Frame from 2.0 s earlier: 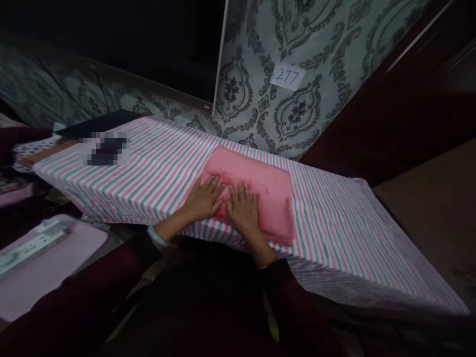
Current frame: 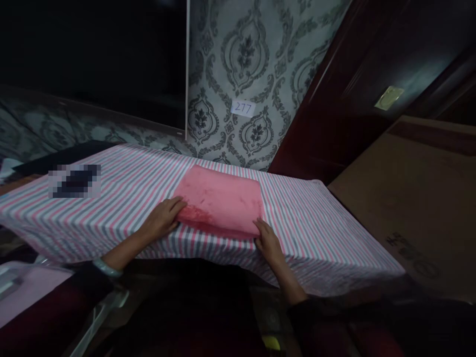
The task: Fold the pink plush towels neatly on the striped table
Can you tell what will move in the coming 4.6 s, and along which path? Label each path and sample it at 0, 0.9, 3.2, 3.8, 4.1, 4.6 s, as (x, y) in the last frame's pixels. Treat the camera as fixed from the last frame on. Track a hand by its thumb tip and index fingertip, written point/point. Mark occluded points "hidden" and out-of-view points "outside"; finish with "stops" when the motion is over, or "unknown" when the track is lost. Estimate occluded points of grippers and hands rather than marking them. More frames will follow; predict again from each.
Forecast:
pink plush towel: (221, 201) (245, 206) (222, 198) stops
left hand: (175, 218)/(187, 204) (201, 168)/(205, 164) (200, 182)/(191, 175) (251, 203)/(256, 199) (246, 192)/(252, 188) (244, 181)/(246, 176)
right hand: (260, 239)/(253, 222) (292, 153)/(291, 150) (255, 207)/(258, 204) (232, 230)/(234, 212) (230, 236)/(231, 216) (229, 237)/(232, 215)

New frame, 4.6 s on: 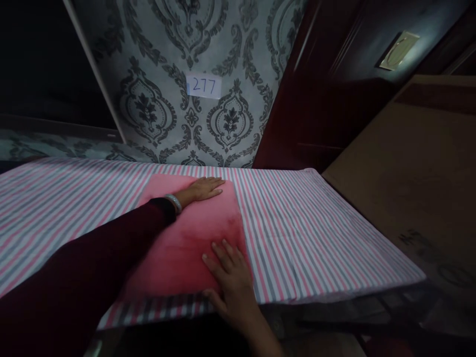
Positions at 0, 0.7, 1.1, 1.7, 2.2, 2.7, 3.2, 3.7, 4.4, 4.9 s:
left hand: (221, 191)/(224, 182) (226, 195)/(231, 190) (223, 188)/(227, 182) (184, 218)/(197, 204) (175, 187)/(183, 183) (171, 236)/(184, 214) (166, 248)/(177, 224) (154, 267)/(166, 241) (120, 286)/(138, 257) (109, 273)/(131, 246)
right hand: (200, 294)/(202, 258) (200, 280)/(194, 253) (202, 278)/(196, 251) (137, 292)/(128, 264) (138, 291)/(129, 264) (133, 316)/(130, 272) (180, 265)/(181, 240) (219, 257)/(220, 236) (241, 256)/(244, 237) (251, 266)/(249, 233)

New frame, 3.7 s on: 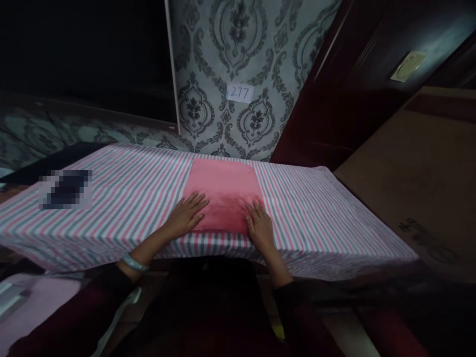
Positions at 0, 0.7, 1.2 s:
left hand: (202, 214)/(208, 202) (181, 223)/(193, 206) (181, 209)/(194, 195)
right hand: (246, 215)/(245, 204) (262, 217)/(263, 208) (271, 220)/(269, 202)

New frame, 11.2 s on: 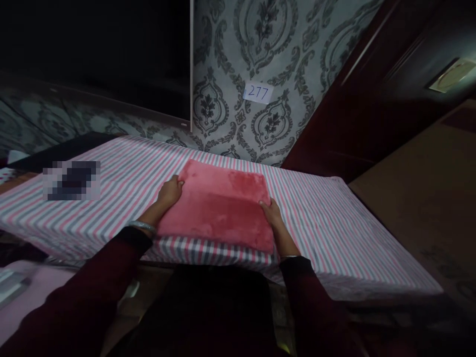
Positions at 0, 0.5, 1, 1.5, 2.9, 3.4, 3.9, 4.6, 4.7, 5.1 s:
right hand: (258, 200)/(259, 197) (259, 212)/(265, 204) (261, 205)/(270, 192) (241, 182)/(242, 177) (256, 177)/(257, 178) (253, 178)/(255, 179) (255, 193)/(257, 187) (234, 183)/(237, 176) stops

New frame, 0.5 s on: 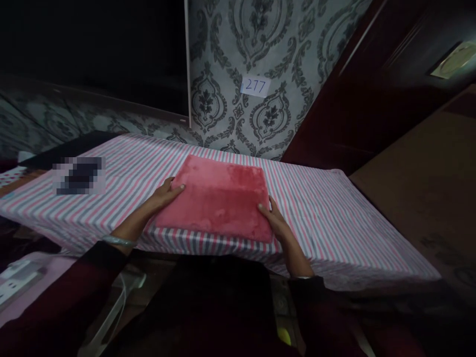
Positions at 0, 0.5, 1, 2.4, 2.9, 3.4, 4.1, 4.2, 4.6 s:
right hand: (258, 203)/(264, 196) (259, 196)/(268, 184) (240, 175)/(241, 171) (255, 171)/(256, 172) (252, 172)/(254, 173) (254, 185)/(256, 181) (233, 177)/(236, 170) stops

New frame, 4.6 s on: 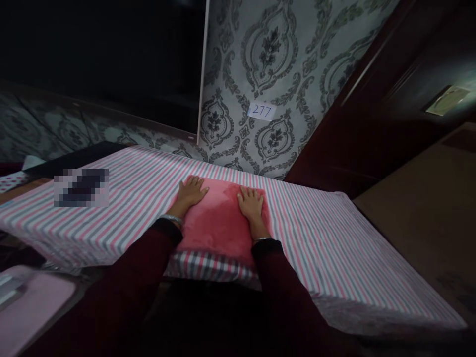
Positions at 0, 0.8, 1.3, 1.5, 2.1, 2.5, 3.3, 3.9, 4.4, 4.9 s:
left hand: (206, 189)/(203, 180) (222, 218)/(222, 203) (185, 211)/(183, 198) (216, 233)/(217, 214) (191, 216)/(188, 204) (237, 191)/(238, 181) (205, 184)/(200, 178) (206, 182)/(200, 176) (235, 183)/(233, 174) (222, 189)/(217, 181)
right hand: (240, 195)/(242, 188) (235, 214)/(236, 202) (237, 215)/(239, 203) (236, 232)/(239, 216) (242, 228)/(243, 213) (248, 186)/(246, 177) (242, 194)/(241, 187) (263, 183)/(263, 175) (276, 192)/(266, 183) (276, 191)/(265, 182)

